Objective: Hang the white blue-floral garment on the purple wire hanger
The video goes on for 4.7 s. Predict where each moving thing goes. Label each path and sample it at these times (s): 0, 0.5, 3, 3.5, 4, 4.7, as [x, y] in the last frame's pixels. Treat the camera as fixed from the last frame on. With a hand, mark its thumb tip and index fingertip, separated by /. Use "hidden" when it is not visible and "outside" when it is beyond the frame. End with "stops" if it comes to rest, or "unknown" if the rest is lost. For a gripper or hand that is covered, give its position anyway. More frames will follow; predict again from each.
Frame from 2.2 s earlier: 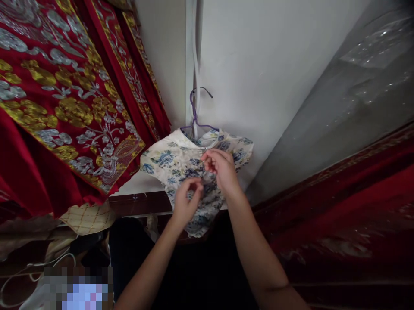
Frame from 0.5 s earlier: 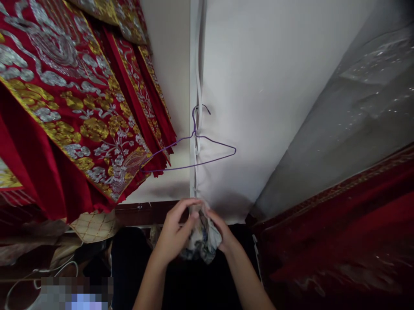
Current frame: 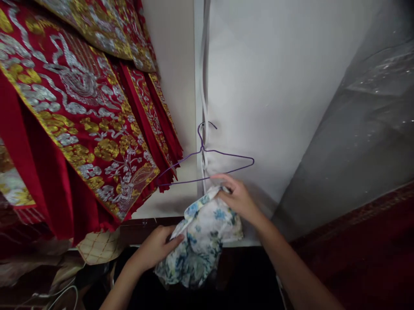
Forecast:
white blue-floral garment: [201, 234] [200, 225] [204, 201] [223, 197] [157, 268] [202, 207]
purple wire hanger: [203, 153] [211, 154] [203, 152] [185, 158] [139, 221] [234, 141]
left hand: [186, 236]/[183, 245] [165, 218]/[162, 215] [154, 183]/[163, 180] [181, 187]/[181, 189] [176, 195]/[177, 195] [162, 203]/[175, 202]
right hand: [217, 192]/[209, 183] [230, 188]/[232, 194] [275, 169]/[255, 168] [278, 130]/[275, 135] [216, 219]/[203, 191] [245, 180]/[254, 166]

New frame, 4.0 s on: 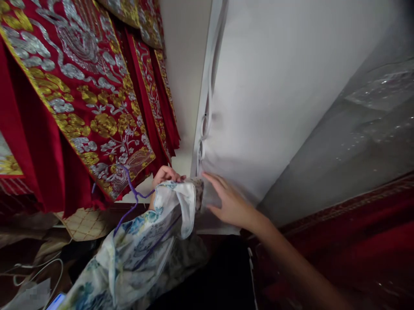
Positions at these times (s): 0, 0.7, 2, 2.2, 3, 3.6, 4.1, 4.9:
white blue-floral garment: [149, 245] [194, 196] [186, 201] [196, 198] [196, 195] [205, 198] [192, 200] [202, 235]
purple wire hanger: [137, 200] [236, 134] [216, 148] stops
left hand: [173, 181]/[173, 181] [157, 189]/[169, 189] [183, 239]/[166, 226] [194, 238]/[194, 236] [196, 237]/[198, 242] [215, 170]/[218, 167] [129, 180]/[132, 180] [194, 211]/[201, 198]
right hand: [208, 208]/[199, 180] [238, 175]/[249, 163] [199, 232]/[200, 245] [197, 233]/[199, 249] [222, 168]/[217, 173] [218, 168]/[213, 179] [199, 219]/[198, 231] [209, 202]/[199, 217]

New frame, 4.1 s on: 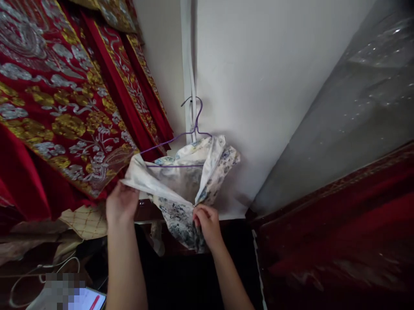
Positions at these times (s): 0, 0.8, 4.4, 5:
white blue-floral garment: [186, 191] [195, 225] hidden [177, 195]
purple wire hanger: [195, 133] [195, 133] hidden [185, 134]
left hand: [121, 179]/[124, 179] [184, 203]/[191, 189] unknown
right hand: [194, 210]/[194, 221] [202, 192]/[194, 207] [229, 234]/[216, 229] [196, 221]/[201, 237]

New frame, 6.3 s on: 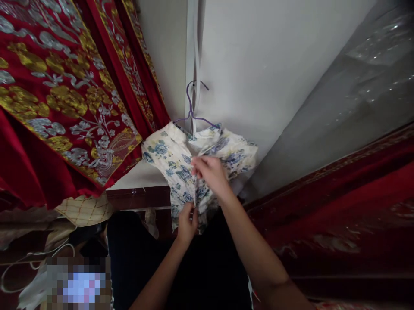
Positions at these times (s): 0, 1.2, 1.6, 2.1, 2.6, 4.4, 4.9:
white blue-floral garment: [191, 172] [187, 171] [197, 187] [192, 212] [181, 193] [212, 171] [198, 174]
left hand: [197, 208]/[197, 213] [143, 169]/[142, 175] [170, 185]/[172, 189] [187, 188]/[194, 176] [159, 203]/[156, 203] [151, 128]/[148, 130] [162, 129]/[162, 134]
right hand: [191, 158]/[190, 168] [190, 182]/[193, 191] [202, 197]/[201, 204] [190, 201]/[186, 193] [203, 153]/[198, 151] [255, 123]/[249, 138] [270, 126]/[249, 125]

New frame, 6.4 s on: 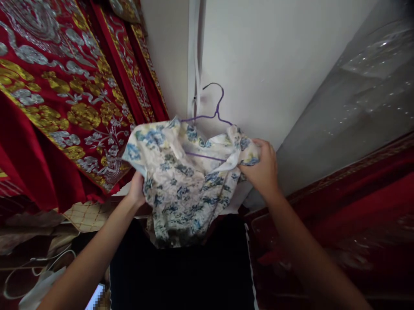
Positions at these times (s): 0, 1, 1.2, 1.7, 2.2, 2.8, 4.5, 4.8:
white blue-floral garment: [186, 183] [183, 188] [184, 189] [185, 186] [201, 177] [198, 178] [207, 221] [205, 225]
purple wire hanger: [216, 118] [201, 130] stops
right hand: [236, 160]/[249, 142] [199, 194]/[197, 210] [199, 197]/[198, 210] [198, 206]/[200, 217] [197, 207]/[196, 218] [210, 150]/[205, 159] unknown

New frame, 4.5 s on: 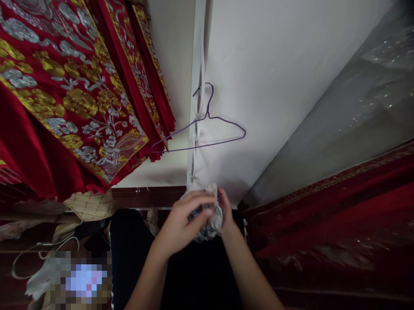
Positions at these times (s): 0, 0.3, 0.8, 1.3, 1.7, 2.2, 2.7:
white blue-floral garment: [207, 215] [205, 219] [185, 192] [188, 194] [188, 189] [213, 180] [205, 177]
purple wire hanger: [207, 121] [207, 121] [207, 121] [215, 122] [213, 123] [203, 121] [205, 122]
left hand: [209, 209]/[217, 201] [186, 194]/[194, 202] [162, 206]/[162, 202] [161, 173]/[164, 170] [175, 145]/[186, 133] [170, 134]/[168, 129] [160, 147]/[159, 150]

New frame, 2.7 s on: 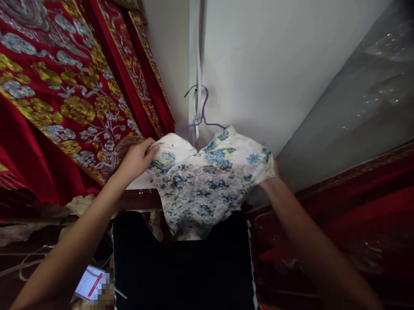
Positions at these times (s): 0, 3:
white blue-floral garment: [204, 179] [178, 183]
left hand: [158, 149]/[157, 152] [176, 219]/[174, 205]
right hand: [263, 140]/[242, 148] [198, 200]/[195, 209]

